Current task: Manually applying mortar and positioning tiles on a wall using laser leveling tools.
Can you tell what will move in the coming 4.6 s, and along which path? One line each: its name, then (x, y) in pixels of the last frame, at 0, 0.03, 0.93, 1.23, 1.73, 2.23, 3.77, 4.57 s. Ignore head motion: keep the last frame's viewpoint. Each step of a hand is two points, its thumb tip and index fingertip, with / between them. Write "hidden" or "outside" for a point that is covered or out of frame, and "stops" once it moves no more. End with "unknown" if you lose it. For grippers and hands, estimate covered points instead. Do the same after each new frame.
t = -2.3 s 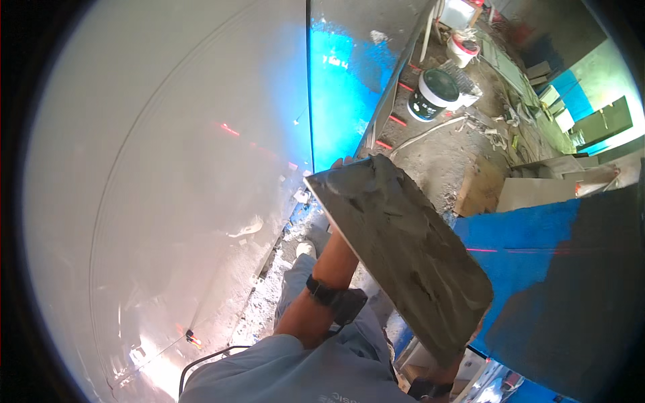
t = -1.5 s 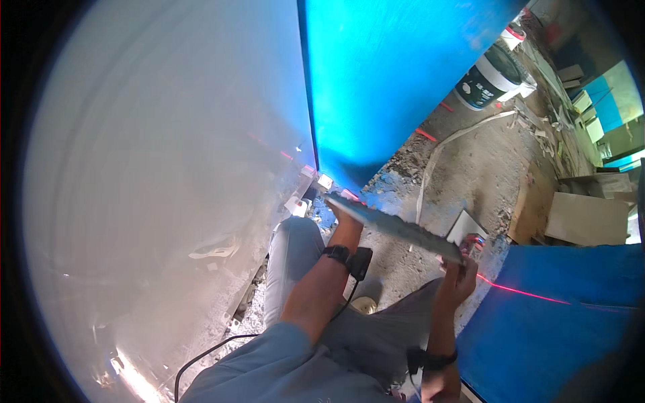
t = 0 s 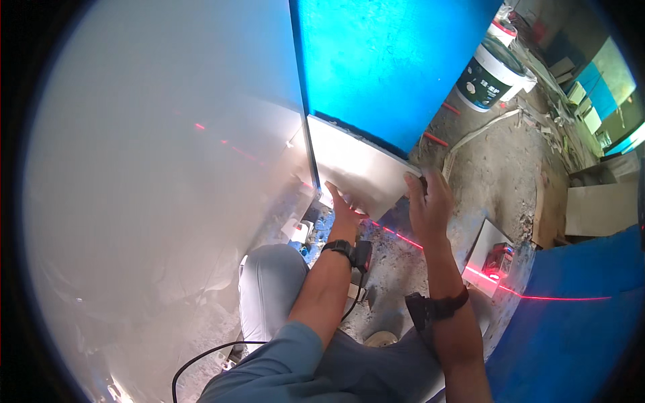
left hand: (325, 184)/(341, 189) (324, 183)/(340, 188) (318, 180)/(336, 185) (317, 179)/(334, 183) (312, 176)/(329, 178) (310, 173)/(324, 179) (325, 171)/(327, 176) (316, 157)/(327, 154)
right hand: (411, 178)/(419, 181) (409, 177)/(418, 181) (404, 175)/(414, 180) (403, 177)/(413, 182) (400, 178)/(409, 179) (399, 179)/(408, 177) (380, 204)/(385, 208) (379, 202)/(383, 207)

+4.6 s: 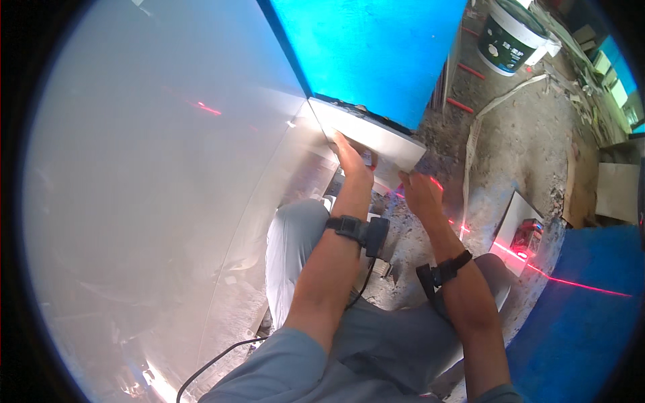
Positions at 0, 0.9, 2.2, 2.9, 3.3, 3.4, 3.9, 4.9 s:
mortar-backed white wall tile: (368, 142) (363, 143) (355, 141) (353, 139) (352, 134) (358, 140) (355, 147) (340, 140)
left hand: (330, 131)/(344, 126) (329, 121)/(344, 123) (318, 120)/(342, 125) (327, 126)/(347, 129) (320, 118)/(346, 118) (321, 118)/(350, 119) (332, 123)/(351, 129) (318, 124)/(345, 124)
right hand: (399, 174)/(405, 178) (396, 174)/(403, 182) (396, 175)/(400, 178) (392, 173)/(397, 179) (379, 165)/(379, 174) (377, 168)/(376, 170) (369, 160)/(370, 157) (363, 161)/(365, 154)

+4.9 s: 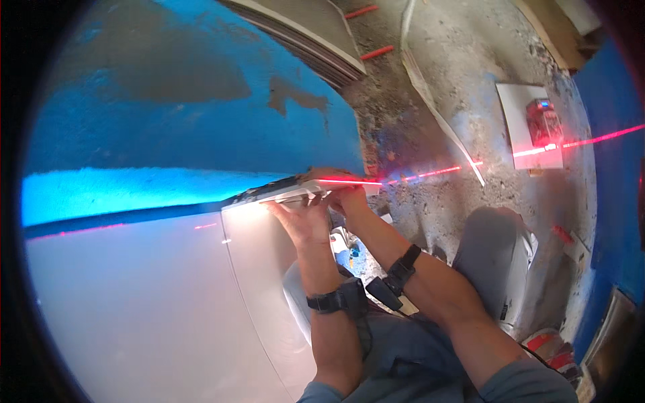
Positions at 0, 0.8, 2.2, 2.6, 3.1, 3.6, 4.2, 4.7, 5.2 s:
left hand: (258, 207)/(286, 178) (265, 206)/(286, 181) (258, 207)/(281, 183) (261, 203)/(286, 179) (260, 205)/(279, 183) (257, 201)/(282, 179) (266, 197)/(289, 180) (289, 187)/(286, 180) (278, 189)/(282, 171)
right hand: (333, 187)/(329, 179) (338, 186)/(332, 176) (333, 195)/(325, 180) (331, 190)/(327, 176) (326, 183)/(329, 178) (324, 187)/(325, 177) (308, 205)/(315, 195) (290, 208)/(307, 215) (282, 211)/(273, 194)

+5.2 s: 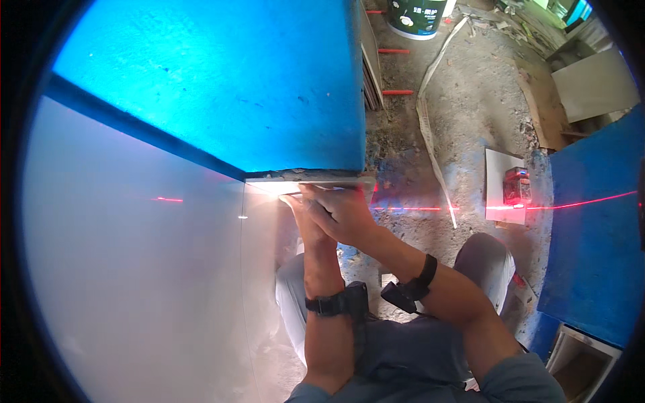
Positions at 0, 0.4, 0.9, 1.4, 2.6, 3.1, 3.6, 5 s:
right hand: (307, 203)/(302, 184) (312, 236)/(324, 231) (306, 234)/(317, 220) (307, 234)/(316, 223) (329, 196)/(327, 206) (300, 245)/(284, 223) (300, 231)/(303, 227) (349, 234)/(349, 239)

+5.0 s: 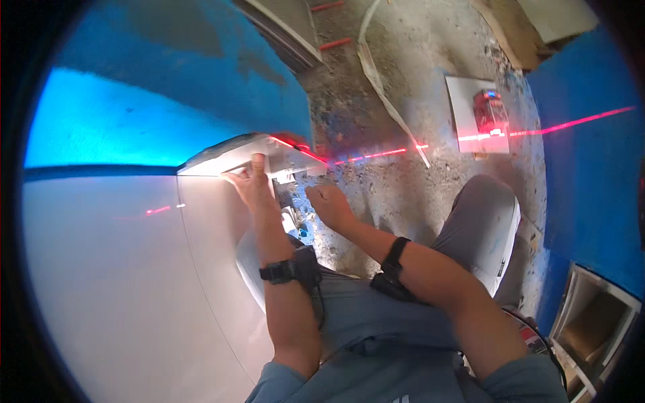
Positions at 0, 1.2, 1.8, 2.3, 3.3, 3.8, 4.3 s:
left hand: (253, 161)/(225, 163) (236, 164)/(217, 165) (237, 164)/(208, 179) (237, 164)/(208, 173) (241, 166)/(219, 159) (242, 160)/(215, 166) (238, 159)/(209, 171)
right hand: (301, 197)/(306, 203) (285, 173)/(286, 161) (288, 165)/(294, 165) (286, 165)/(291, 163) (262, 170)/(268, 160) (264, 174)/(280, 161) (330, 209)/(330, 197)

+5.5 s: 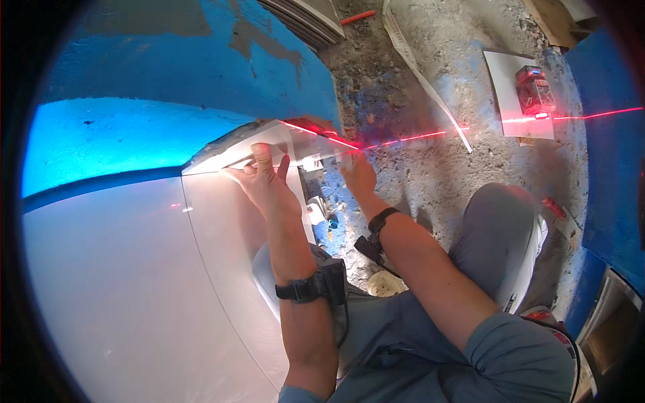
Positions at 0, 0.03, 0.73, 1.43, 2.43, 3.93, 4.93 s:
mortar-backed white wall tile: (268, 146) (269, 146) (275, 141) (266, 150) (265, 150) (302, 126) (303, 115)
left hand: (256, 145)/(225, 159) (256, 145)/(225, 158) (268, 143)/(235, 154) (258, 144)/(228, 155) (244, 150)/(212, 164) (304, 148)/(319, 149) (298, 151)/(319, 140)
right hand: (341, 168)/(354, 159) (342, 168)/(355, 159) (356, 162)/(361, 165) (354, 161)/(360, 161) (351, 164)/(357, 166) (335, 182)/(346, 182) (333, 195)/(329, 180)

